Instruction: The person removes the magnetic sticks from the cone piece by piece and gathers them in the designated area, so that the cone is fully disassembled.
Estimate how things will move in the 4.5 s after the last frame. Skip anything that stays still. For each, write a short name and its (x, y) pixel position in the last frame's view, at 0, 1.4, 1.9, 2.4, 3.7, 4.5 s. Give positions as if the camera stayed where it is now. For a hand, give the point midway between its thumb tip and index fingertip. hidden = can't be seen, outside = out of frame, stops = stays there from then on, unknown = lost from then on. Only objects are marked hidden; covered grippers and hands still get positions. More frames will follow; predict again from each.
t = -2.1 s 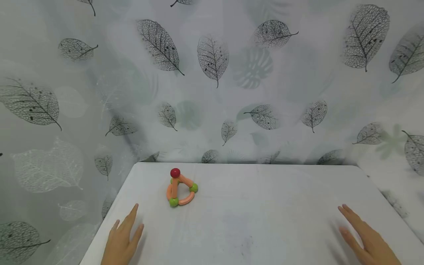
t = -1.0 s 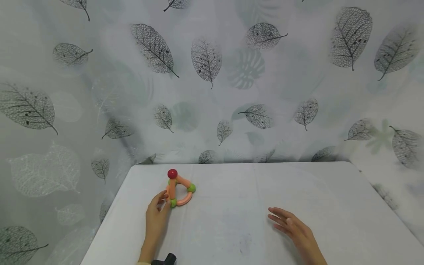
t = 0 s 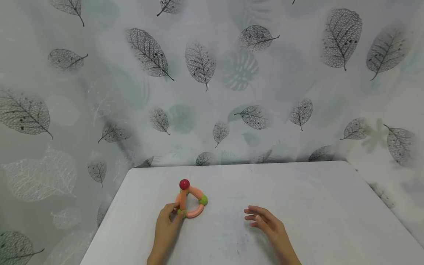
orange ring with green balls: (191, 203) (226, 227) (231, 229) stops
red magnetic ball: (184, 184) (226, 208) (230, 209) stops
straight orange magnetic stick: (195, 193) (235, 220) (240, 223) (241, 219) hidden hidden
straight orange magnetic stick: (183, 200) (219, 220) (223, 222) stops
left hand: (184, 208) (219, 228) (224, 228) stops
right hand: (255, 212) (237, 203) (231, 207) (230, 210) stops

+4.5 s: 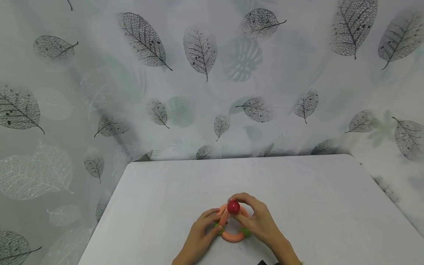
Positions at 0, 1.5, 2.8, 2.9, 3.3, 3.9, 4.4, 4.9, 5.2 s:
orange ring with green balls: (232, 224) (233, 224) (233, 223) (232, 223) (231, 221) (225, 214) stops
red magnetic ball: (233, 207) (266, 191) (276, 194) stops
straight orange magnetic stick: hidden (239, 217) (239, 217) (238, 216) (237, 214) (231, 207) stops
straight orange magnetic stick: (225, 217) (225, 216) (222, 215) (222, 215) (220, 214) (215, 209) stops
left hand: (226, 224) (226, 224) (224, 222) (224, 222) (223, 220) (218, 216) stops
right hand: (232, 208) (265, 192) (277, 196) (277, 196) (277, 196) (277, 195) (276, 194) (279, 188) (259, 194)

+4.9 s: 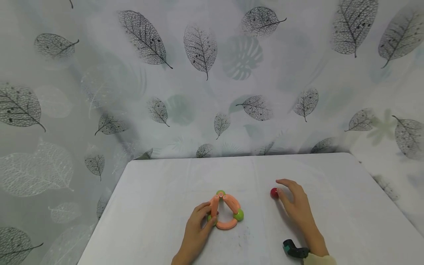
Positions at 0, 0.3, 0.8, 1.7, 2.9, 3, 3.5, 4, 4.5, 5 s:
straight orange magnetic stick: (231, 205) (231, 204) (231, 205) (234, 205) (235, 213) (234, 213) (236, 206) (242, 194) (261, 182) (283, 179)
right hand: (278, 186) (259, 191) (235, 211) (236, 212) (238, 213) (238, 213) (238, 212) (247, 202) (269, 190) (291, 187)

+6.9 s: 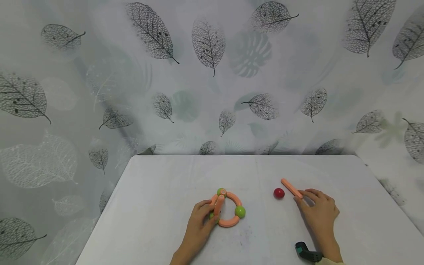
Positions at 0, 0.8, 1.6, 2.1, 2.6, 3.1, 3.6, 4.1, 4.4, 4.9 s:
straight orange magnetic stick: (219, 205) (219, 205) (224, 206) (225, 205) (221, 203) (223, 205) (226, 207) (232, 206) (234, 207) (236, 207)
straight orange magnetic stick: hidden hidden (225, 194) (224, 192) (215, 191) (216, 193) (217, 198) (220, 199) (221, 202) (222, 205)
right hand: (301, 196) (300, 193) (291, 185) (274, 188) (253, 197) (234, 211) (236, 218) (240, 210) (237, 214) (239, 217)

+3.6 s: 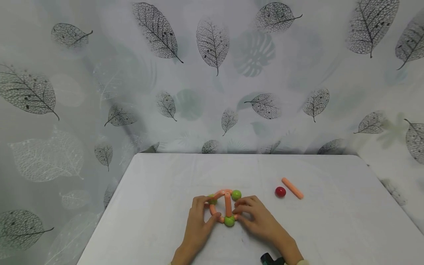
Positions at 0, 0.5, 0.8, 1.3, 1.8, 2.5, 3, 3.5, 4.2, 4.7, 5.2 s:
straight orange magnetic stick: (228, 205) (234, 204) (236, 204) (237, 205) (240, 205) (240, 209) (243, 200) (253, 185) (260, 189) stops
straight orange magnetic stick: (219, 195) (222, 196) (222, 200) stops
right hand: (237, 216) (241, 208) (239, 211) (240, 215) (241, 214) (240, 213) (243, 207) (258, 196) (265, 199) stops

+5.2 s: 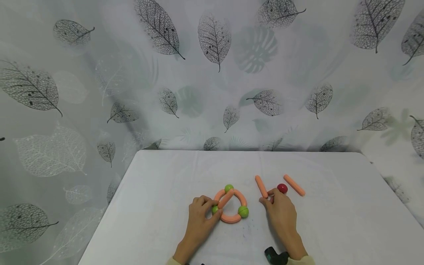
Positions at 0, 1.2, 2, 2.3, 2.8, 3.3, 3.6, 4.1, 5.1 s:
orange ring with green balls: (230, 206) (231, 211) (231, 211) (231, 211) (230, 211) (219, 213) (215, 215) (211, 218) (211, 218)
straight orange magnetic stick: (226, 199) (232, 204) (233, 206) (233, 206) (233, 205) (240, 191) (236, 185) (230, 184) (226, 186)
left hand: (223, 208) (227, 214) (227, 214) (226, 214) (225, 214) (213, 211) (208, 210) (207, 212) (209, 208)
right hand: (267, 198) (240, 198) (240, 203) (240, 205) (241, 203) (247, 192) (243, 188) (236, 188) (232, 193)

